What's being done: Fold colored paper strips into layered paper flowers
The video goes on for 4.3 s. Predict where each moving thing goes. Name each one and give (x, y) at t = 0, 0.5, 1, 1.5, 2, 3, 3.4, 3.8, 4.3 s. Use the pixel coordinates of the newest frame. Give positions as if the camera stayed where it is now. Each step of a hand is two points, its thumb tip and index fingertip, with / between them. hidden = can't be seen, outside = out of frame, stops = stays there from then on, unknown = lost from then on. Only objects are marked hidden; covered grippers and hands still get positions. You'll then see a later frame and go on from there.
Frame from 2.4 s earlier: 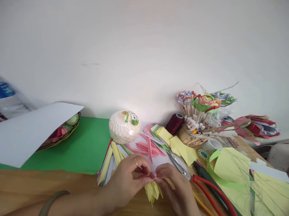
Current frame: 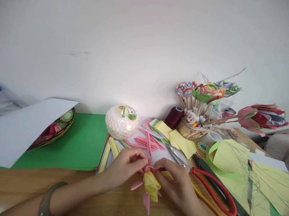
pink and yellow paper flower: (150, 182) (152, 175) (150, 165) (151, 164) (144, 174) (149, 177) (149, 181) (146, 187) (145, 186)
left hand: (149, 161)/(146, 167) (150, 172)/(151, 170) (145, 167)/(149, 173) (146, 165)/(148, 170) (145, 153)/(147, 155) (147, 167)/(156, 163) (149, 168)/(155, 169) (152, 173)/(147, 173) (151, 175)/(149, 170)
right hand: (154, 169)/(153, 176) (160, 165)/(156, 172) (154, 163)/(157, 175) (157, 160)/(160, 172) (167, 159)/(166, 160) (156, 166)/(153, 164) (155, 166)/(157, 172) (153, 172)/(156, 180) (150, 168)/(155, 177)

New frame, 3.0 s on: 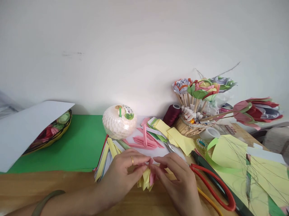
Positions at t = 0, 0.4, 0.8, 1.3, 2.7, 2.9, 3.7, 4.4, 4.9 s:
pink and yellow paper flower: (147, 176) (147, 179) (144, 185) (144, 185) (144, 180) (144, 180) (149, 162) (148, 160) (148, 160)
left hand: (145, 165)/(154, 161) (147, 167)/(152, 167) (150, 171)/(145, 171) (149, 173)/(147, 169) (149, 166)/(144, 167) (147, 165)/(143, 166) (145, 163)/(148, 166) (141, 159)/(147, 164) (141, 158)/(144, 164)
right hand: (154, 164)/(151, 162) (153, 164)/(156, 170) (151, 170)/(154, 178) (148, 167)/(154, 175) (148, 166)/(151, 173) (149, 168)/(150, 174) (161, 161)/(158, 160) (152, 159)/(154, 168) (154, 158)/(156, 169)

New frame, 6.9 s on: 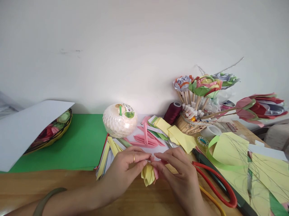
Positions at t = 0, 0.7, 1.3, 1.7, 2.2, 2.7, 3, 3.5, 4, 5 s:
pink and yellow paper flower: (150, 172) (151, 171) (150, 176) (150, 185) (147, 183) (146, 181) (146, 181) (146, 176) (150, 163) (148, 159)
left hand: (146, 160)/(157, 160) (146, 161)/(157, 159) (147, 163)/(153, 164) (150, 167)/(147, 171) (152, 171)/(148, 167) (152, 167)/(148, 168) (152, 167)/(148, 166) (146, 163)/(145, 167) (147, 158)/(146, 162) (141, 160)/(147, 163)
right hand: (155, 160)/(153, 157) (152, 158)/(154, 160) (153, 161)/(158, 169) (150, 171)/(157, 172) (150, 168)/(154, 168) (151, 167)/(152, 173) (150, 166)/(152, 173) (153, 166)/(153, 171) (163, 159)/(159, 159) (154, 156)/(156, 169)

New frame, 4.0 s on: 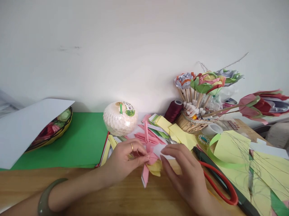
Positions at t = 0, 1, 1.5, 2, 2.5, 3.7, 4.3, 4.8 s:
pink and yellow paper flower: (151, 161) (149, 157) (150, 156) (148, 167) (145, 169) (150, 168) (149, 179) (148, 177)
left hand: (148, 156)/(147, 160) (142, 158)/(148, 161) (147, 153)/(143, 156) (146, 149)/(143, 153) (149, 152)/(152, 149) (147, 161)/(146, 169) (151, 167)/(146, 166) (152, 162)/(147, 164)
right hand: (164, 158)/(160, 157) (155, 154)/(157, 167) (156, 154)/(159, 166) (169, 150)/(168, 156) (151, 166)/(147, 166) (157, 166)/(155, 166) (151, 165)/(154, 171) (153, 165)/(154, 172)

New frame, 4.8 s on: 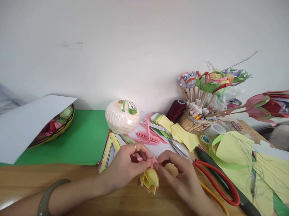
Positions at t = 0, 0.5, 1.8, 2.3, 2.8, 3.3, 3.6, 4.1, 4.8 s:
pink and yellow paper flower: (150, 175) (150, 172) (148, 176) (151, 173) (152, 157) (154, 160) (156, 162) (145, 172) (149, 165)
left hand: (154, 161)/(149, 163) (151, 164)/(150, 162) (145, 165)/(146, 168) (154, 161)/(151, 160) (147, 161)/(153, 167) (148, 159)/(152, 164) (148, 159)/(152, 166) (151, 151)/(150, 154) (149, 155)/(154, 156)
right hand: (155, 164)/(157, 171) (154, 162)/(154, 168) (155, 167)/(155, 175) (158, 159)/(153, 161) (156, 159)/(158, 169) (160, 152)/(161, 162) (162, 152)/(166, 163) (167, 150)/(164, 154) (158, 160)/(152, 155)

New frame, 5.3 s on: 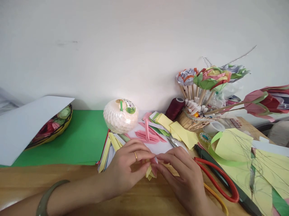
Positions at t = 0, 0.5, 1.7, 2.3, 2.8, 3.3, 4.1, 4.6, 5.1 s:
pink and yellow paper flower: (152, 169) (152, 170) (154, 185) (152, 182) (151, 177) (149, 177) (151, 166) (151, 154) (150, 155)
left hand: (149, 161)/(159, 157) (151, 160)/(157, 160) (153, 168)/(148, 168) (155, 165)/(148, 164) (153, 165)/(150, 161) (149, 165)/(148, 168) (149, 156)/(146, 159) (144, 158)/(149, 165) (142, 152)/(143, 157)
right hand: (158, 159)/(156, 159) (157, 159)/(161, 167) (155, 169)/(161, 175) (152, 169)/(157, 171) (154, 167)/(155, 174) (152, 168)/(150, 173) (162, 157)/(156, 154) (153, 157)/(157, 168) (152, 155)/(157, 168)

